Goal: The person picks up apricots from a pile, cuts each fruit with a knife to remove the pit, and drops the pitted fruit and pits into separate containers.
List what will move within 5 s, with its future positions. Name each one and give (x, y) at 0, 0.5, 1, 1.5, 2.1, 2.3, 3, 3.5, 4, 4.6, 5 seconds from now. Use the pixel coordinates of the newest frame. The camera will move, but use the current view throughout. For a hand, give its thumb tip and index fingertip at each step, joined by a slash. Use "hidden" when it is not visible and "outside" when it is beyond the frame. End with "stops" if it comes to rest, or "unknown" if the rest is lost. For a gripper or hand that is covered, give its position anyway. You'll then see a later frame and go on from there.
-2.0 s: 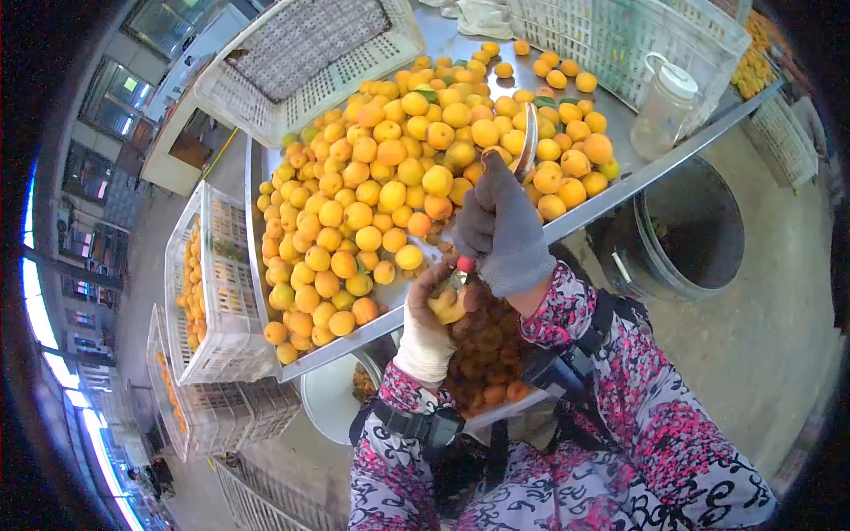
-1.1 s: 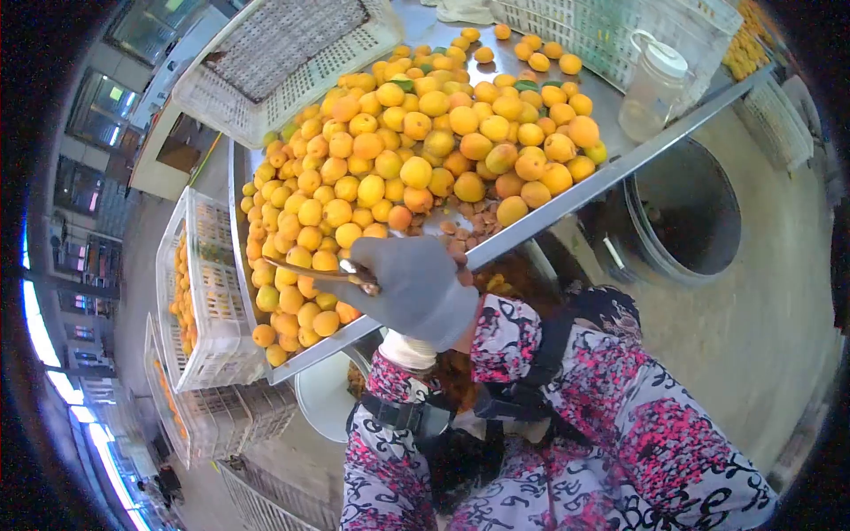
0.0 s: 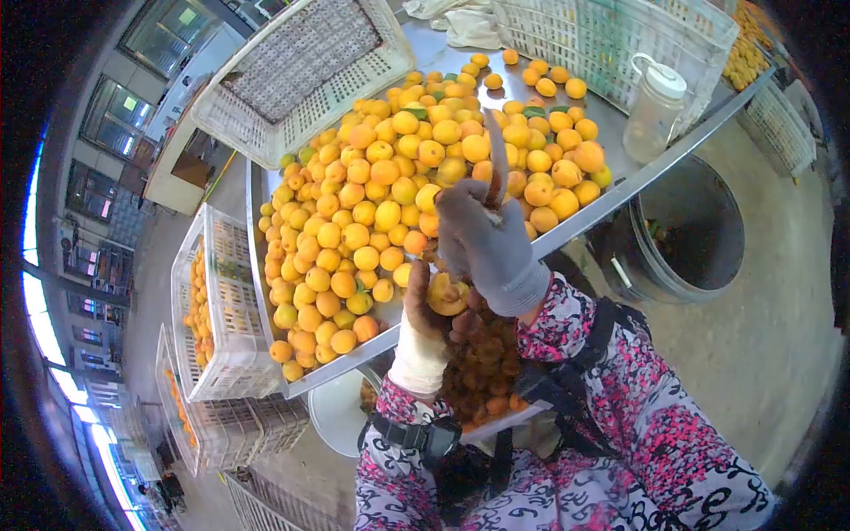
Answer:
curved knife with red handle and pitting scoop: (495, 199) (508, 181) (499, 191) (432, 249) (430, 229) (444, 227) (494, 176) (495, 181) (456, 221) (429, 223) (416, 257)
yellow apricot half: (448, 293) (438, 304) (438, 300) (417, 285) (429, 298) hidden hidden hidden hidden hidden hidden
orange apricot: (430, 223) (430, 223) (430, 223) (430, 223) (430, 223) (430, 223) (430, 223) (430, 243) (431, 265) (396, 275) (401, 283)
left hand: (416, 268)/(461, 274) (419, 272)/(456, 282) (432, 286)/(444, 274) (410, 275)/(429, 263) (428, 298)/(417, 265) (463, 334)/(467, 300) (444, 285)/(431, 260) (449, 228)/(416, 218) (418, 259)/(432, 239) (368, 273)/(401, 244) (388, 275)/(407, 268)
right hand: (437, 200)/(443, 216) (483, 164)/(489, 221) (466, 181)/(470, 230) (368, 268)/(391, 260) (425, 249)/(440, 222) (429, 246)/(446, 214) (473, 189)/(480, 196) (481, 194)/(487, 197) (441, 238)/(446, 239) (422, 238)/(420, 252) (404, 272)/(417, 269)

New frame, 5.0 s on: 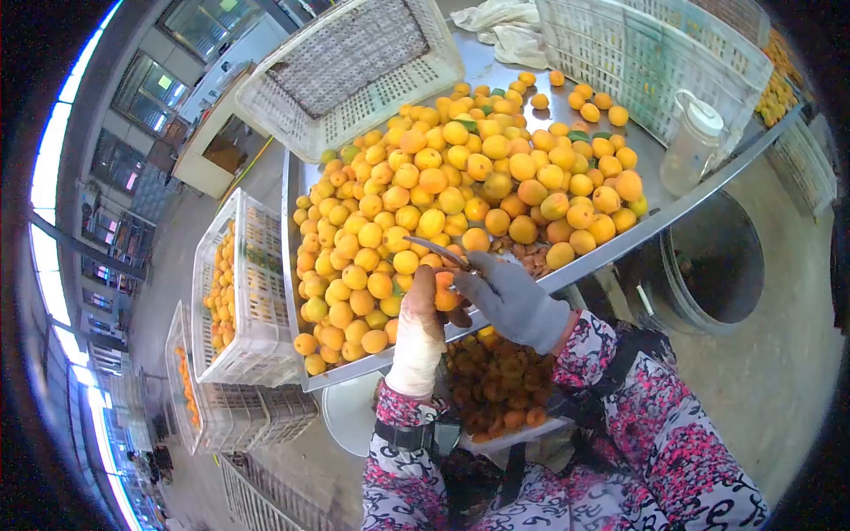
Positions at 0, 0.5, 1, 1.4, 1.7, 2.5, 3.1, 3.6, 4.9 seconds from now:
curved knife with red handle and pitting scoop: (467, 267) (466, 264) (490, 247) (462, 278) (453, 278) (461, 270) (460, 272) (460, 276) (485, 249)
orange apricot: (446, 291) (447, 298) (429, 291) (420, 271) (427, 271) (428, 257) (436, 264) (443, 268) (476, 287)
left hand: (436, 281)/(454, 276) (442, 297)/(458, 287) (439, 290)/(441, 277) (397, 270)/(424, 246) (393, 268)/(430, 251) (423, 261)/(430, 238) (415, 257)/(437, 243) (435, 266)/(448, 255) (495, 296)/(466, 255)
right hand: (456, 281)/(466, 278) (457, 277)/(465, 274) (474, 257)/(492, 254) (454, 290)/(465, 281) (445, 297)/(460, 289) (450, 286)/(466, 279) (447, 288)/(462, 279) (450, 289)/(457, 282) (465, 258)/(471, 267)

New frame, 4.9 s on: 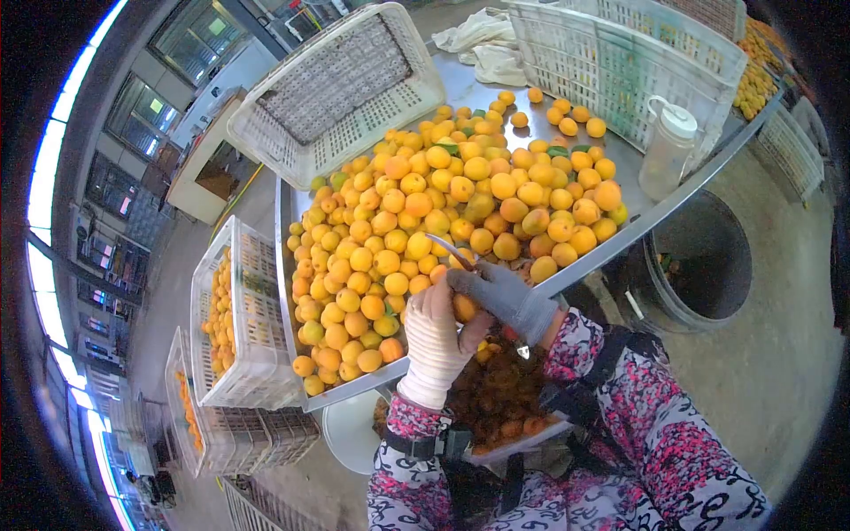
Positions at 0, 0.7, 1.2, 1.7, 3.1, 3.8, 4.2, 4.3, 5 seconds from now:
curved knife with red handle and pitting scoop: (469, 267) (472, 259) (476, 261) (532, 216) (416, 348) (441, 312) (479, 243) (486, 232) (508, 216)
orange apricot: (461, 304) (435, 305) (437, 311) (481, 310) hidden hidden (441, 314) hidden hidden
left hand: (479, 311)/(449, 274) (409, 293)/(440, 284) (405, 298)/(445, 287) (453, 291)/(490, 297) (461, 304)/(482, 303) (424, 303)/(437, 279) (428, 308)/(443, 298) (459, 335)/(466, 316) (460, 277)/(461, 238)
right hand: (450, 277)/(457, 286) (450, 271)/(460, 270) (453, 278)/(464, 287) (502, 205)/(504, 239) (416, 344)/(429, 335) (446, 318)/(451, 299) (461, 261)/(477, 249) (470, 248)/(486, 240) (498, 229)/(503, 235)

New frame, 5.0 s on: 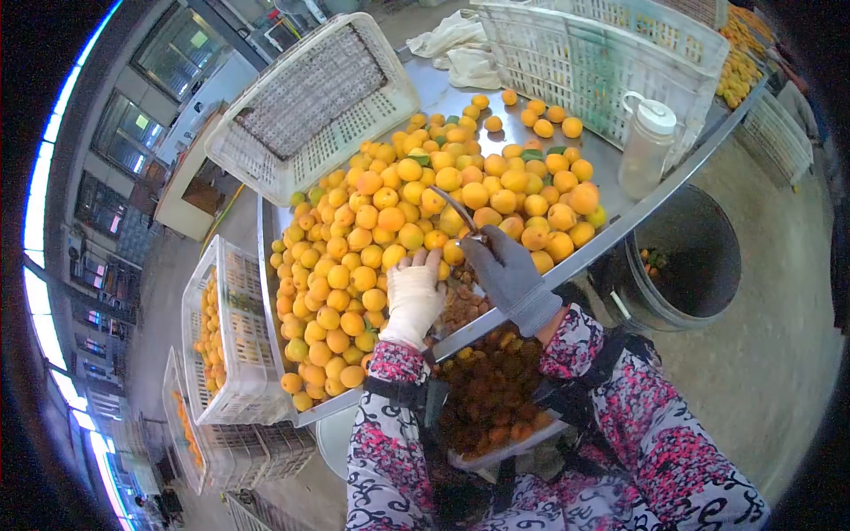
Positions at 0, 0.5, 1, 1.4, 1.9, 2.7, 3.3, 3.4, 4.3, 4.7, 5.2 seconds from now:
curved knife with red handle and pitting scoop: (474, 231) (432, 277) (422, 297) (421, 297) (420, 303) stops
yellow apricot: (453, 252) (406, 316) (397, 321) (401, 324) (399, 328) (381, 311) (384, 302) (384, 300) (378, 301) (391, 297) (397, 302)
left hand: (435, 290)/(434, 252) (384, 319)/(408, 289) (377, 320)/(409, 302) (384, 317)/(413, 315) (405, 326)/(401, 308) (358, 313)/(383, 287) (377, 307)/(387, 282) (384, 308)/(390, 288) (368, 304)/(380, 286) (391, 305)/(395, 292) (382, 302)/(403, 291)
right hand: (463, 245)/(471, 249) (427, 294)/(426, 291) (415, 311)/(427, 306) (414, 312)/(427, 306) (412, 316)/(428, 308) (417, 325)/(431, 315) (412, 324)/(427, 310) (412, 323)/(425, 311) (412, 327)/(422, 306) (412, 324)/(426, 307) (414, 325)/(429, 310)

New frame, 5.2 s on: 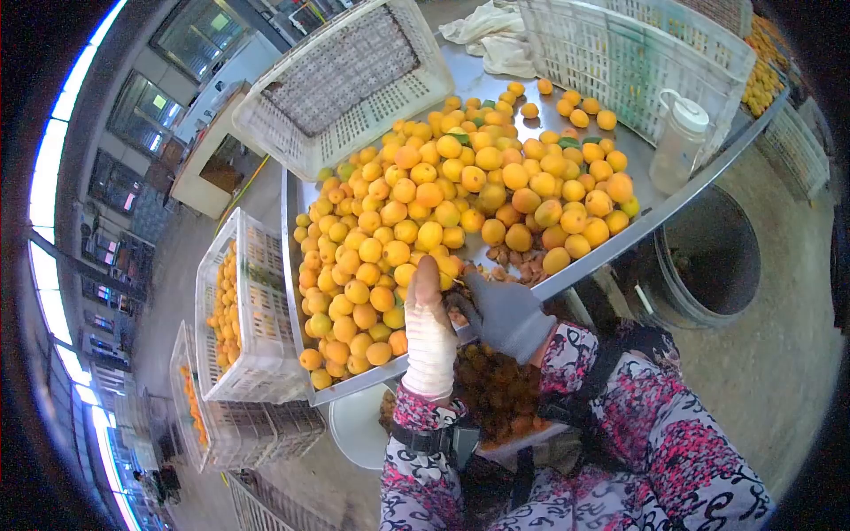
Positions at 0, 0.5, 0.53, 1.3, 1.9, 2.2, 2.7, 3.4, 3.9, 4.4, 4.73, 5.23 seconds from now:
curved knife with red handle and pitting scoop: (464, 283) (464, 297) (465, 295) (479, 257) (515, 226) (555, 200) (539, 220) (550, 213) (563, 198) (552, 206) (537, 218) (547, 210)
yellow apricot: (442, 272) (406, 274) (402, 273) (434, 287) (459, 297) (485, 296) (487, 308) (487, 308) (483, 302) (488, 308) (489, 313) (489, 315)
left hand: (426, 272)/(445, 263) (417, 282)/(407, 267) (416, 282)/(400, 266) (451, 280)/(461, 265) (427, 282)/(466, 273) (457, 287)/(491, 269) (464, 282)/(493, 286) (467, 286)/(492, 279) (462, 277)/(492, 278) (460, 283)/(485, 281) (468, 278)/(494, 287) (486, 309)/(490, 292)
right hand: (456, 298)/(470, 285) (457, 307)/(468, 293) (457, 307)/(466, 292) (458, 272)/(474, 265) (479, 241)/(484, 252) (519, 200)/(519, 215) (500, 215)/(504, 235) (505, 206)/(510, 236) (528, 184)/(534, 231) (518, 200)/(520, 233) (505, 210)/(505, 235) (511, 214)/(509, 239)

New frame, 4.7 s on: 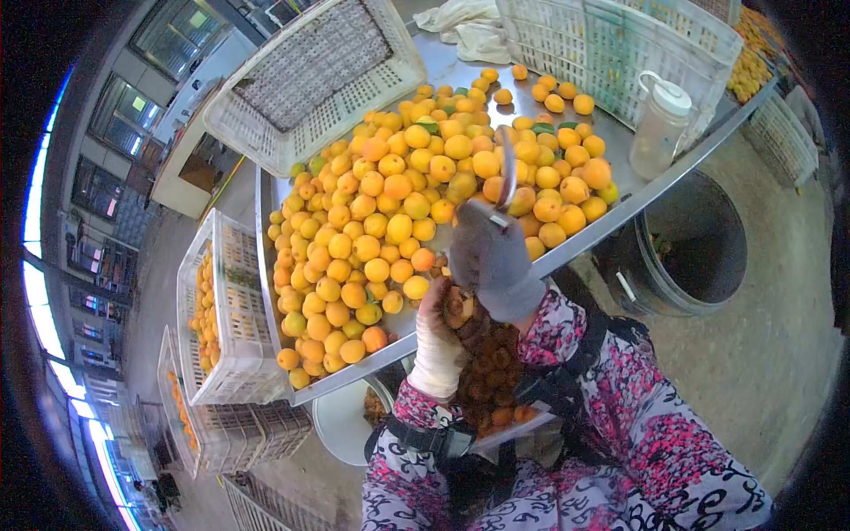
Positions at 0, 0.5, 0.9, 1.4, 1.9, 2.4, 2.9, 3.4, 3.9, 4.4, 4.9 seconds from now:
curved knife with red handle and pitting scoop: (502, 208) (515, 199) (473, 222) (403, 301) (417, 289) (455, 229) (457, 223) (465, 224) (443, 242) (443, 246) (450, 241)
small reddish-orange apricot: (424, 260) (424, 260) (424, 260) (424, 260) (424, 260) (424, 260) (424, 260) (428, 258) (425, 275) (419, 283) (413, 279)
left hand: (434, 273)/(461, 281) (455, 304)/(459, 286) (452, 291)/(469, 298) (428, 286)/(452, 281) (394, 274)/(422, 260) (485, 331)/(487, 306) (426, 275)/(406, 247) (433, 274)/(416, 250) (425, 293)/(415, 255) (425, 301)/(417, 263) (421, 294)/(403, 257)
right hand: (468, 200)/(468, 227) (476, 205)/(475, 230) (453, 229)/(444, 236) (387, 316)/(400, 306) (421, 302)/(424, 277) (441, 253)/(459, 233) (452, 238)/(460, 239) (458, 239)/(468, 246) (433, 257)/(437, 262) (423, 273)/(425, 271) (441, 264)/(447, 254)

